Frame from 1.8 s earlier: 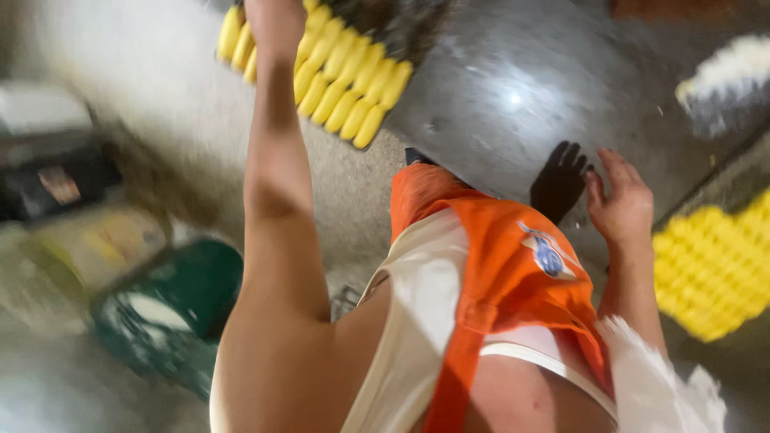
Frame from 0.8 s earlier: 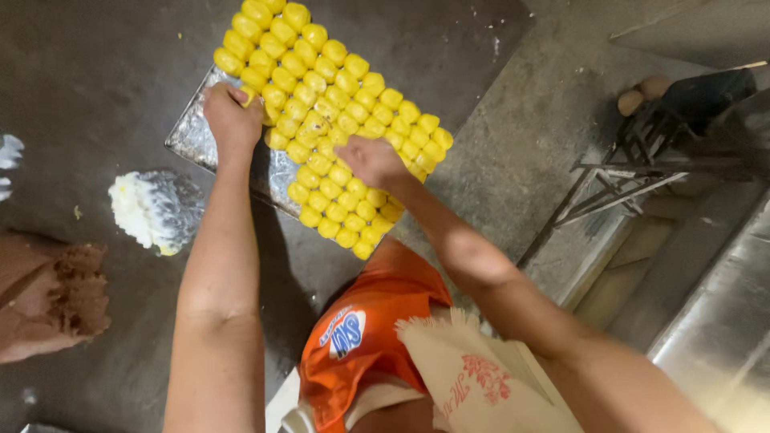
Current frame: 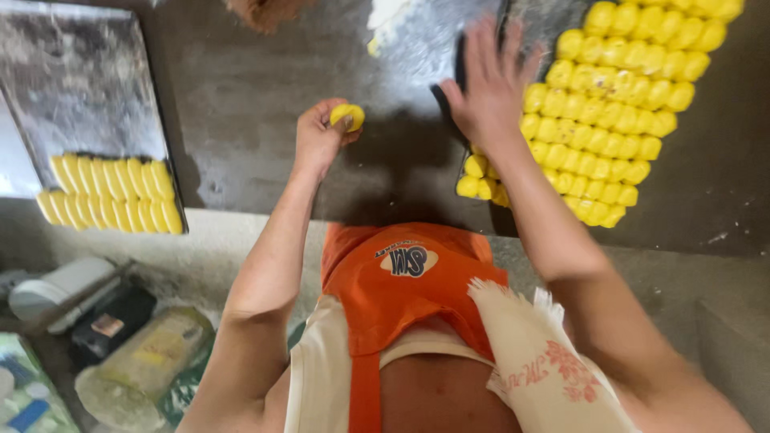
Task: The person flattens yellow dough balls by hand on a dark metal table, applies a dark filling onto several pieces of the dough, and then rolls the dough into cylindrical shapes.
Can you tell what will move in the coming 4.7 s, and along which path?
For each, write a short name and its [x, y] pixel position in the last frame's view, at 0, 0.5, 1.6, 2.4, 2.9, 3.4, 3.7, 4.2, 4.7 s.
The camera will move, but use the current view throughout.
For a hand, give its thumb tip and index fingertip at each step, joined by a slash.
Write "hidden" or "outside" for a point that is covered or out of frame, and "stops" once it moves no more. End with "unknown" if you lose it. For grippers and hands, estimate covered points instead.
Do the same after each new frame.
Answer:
yellow dough piece: [348, 117] [325, 85] [316, 77] [301, 71] [316, 83] stops
yellow dough piece: hidden hidden hidden hidden [467, 59] [342, 114] [354, 101] [345, 111] [352, 109]
left hand: [351, 119]/[348, 101] [325, 84]/[327, 77] [318, 73]/[311, 60] [387, 59]/[377, 53] [466, 73]/[467, 65] [344, 111]/[341, 103] [348, 103]/[348, 99] [334, 105]/[331, 97] [319, 110]/[313, 100]

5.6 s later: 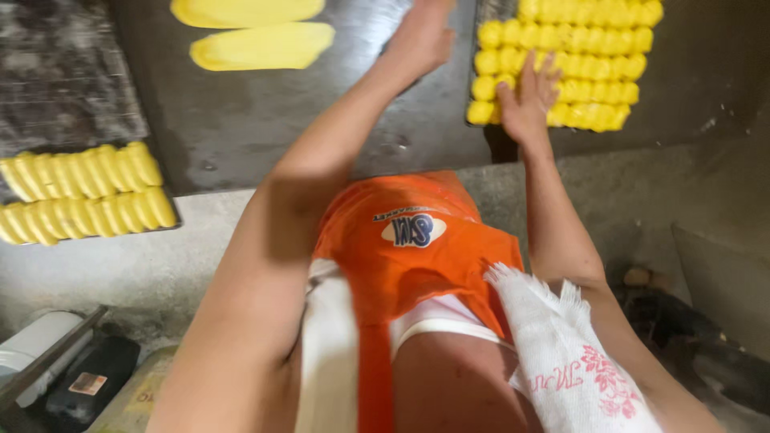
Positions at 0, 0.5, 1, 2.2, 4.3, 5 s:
yellow dough piece: hidden [352, 36] [287, 98] [251, 89] hidden hidden
left hand: [450, 27]/outside [360, 45]/[357, 17] [284, 91]/[282, 76] [244, 91]/[239, 82] [292, 122]/[287, 113] [283, 117]/[278, 108]
right hand: [510, 72]/[543, 43] [433, 38]/outside [369, 24]/outside [240, 142]/[267, 74] [320, 95]/[348, 90] [266, 168]/[279, 113]

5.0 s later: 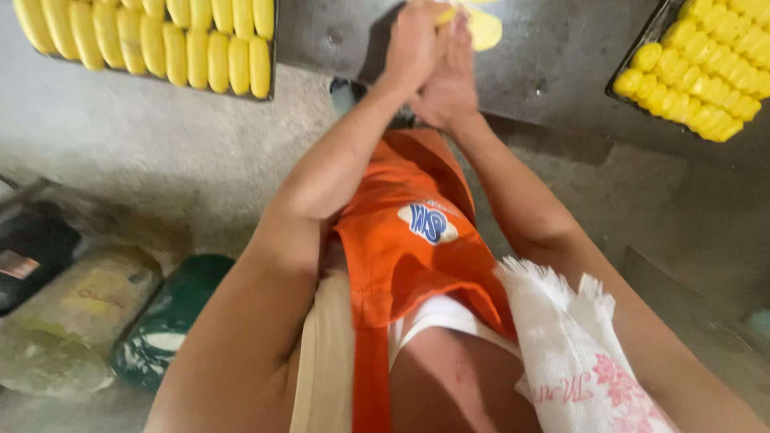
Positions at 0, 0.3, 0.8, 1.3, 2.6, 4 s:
yellow dough piece: [472, 28] [466, 33] [446, 31] [427, 29] stops
left hand: [451, 25]/[449, 10] [453, 22]/[453, 8] [397, 9]/outside [559, 3]/outside [405, 50]/[403, 38] [337, 43]/[318, 31]
right hand: [398, 81]/[447, 18] [429, 87]/[482, 25] [457, 96]/[496, 33] [662, 76]/[671, 60] [518, 11]/outside [374, 135]/[402, 66]

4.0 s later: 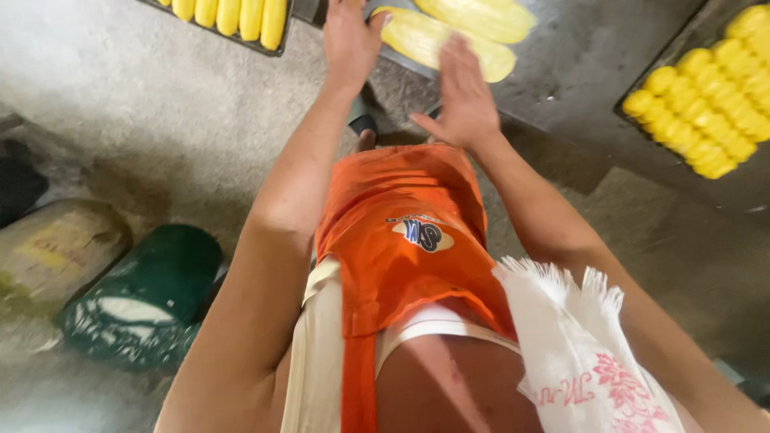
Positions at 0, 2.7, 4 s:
yellow dough piece: [442, 43] [480, 46] [480, 46]
left hand: [384, 17]/[366, 2] [428, 16]/[408, 11] [427, 10]/[408, 5]
right hand: [414, 117]/[450, 46] outside outside

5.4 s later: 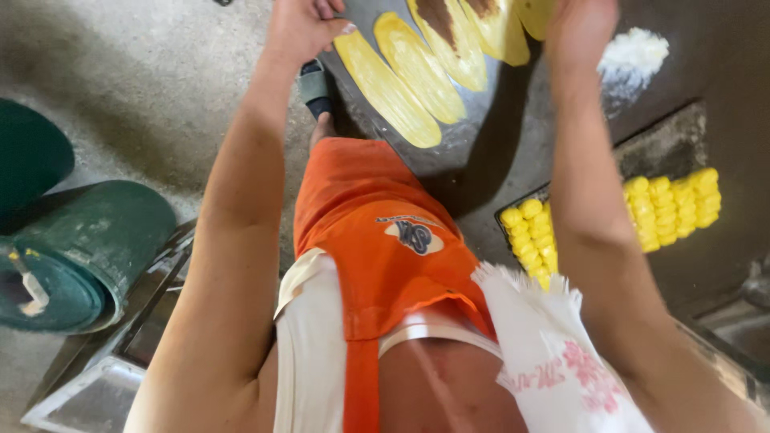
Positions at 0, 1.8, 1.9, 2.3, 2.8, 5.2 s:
yellow dough piece: [387, 89] [387, 89] [387, 89] [409, 90] [411, 88] hidden
left hand: [354, 21]/[336, 13] [349, 20]/[345, 8] [345, 25]/[348, 16] [384, 99]/[395, 51] [395, 49]/[372, 15] outside
right hand: [552, 7]/[553, 3] outside [483, 42]/[488, 40] [398, 153]/[417, 109] [420, 160]/[432, 115] [538, 173]/[563, 164]

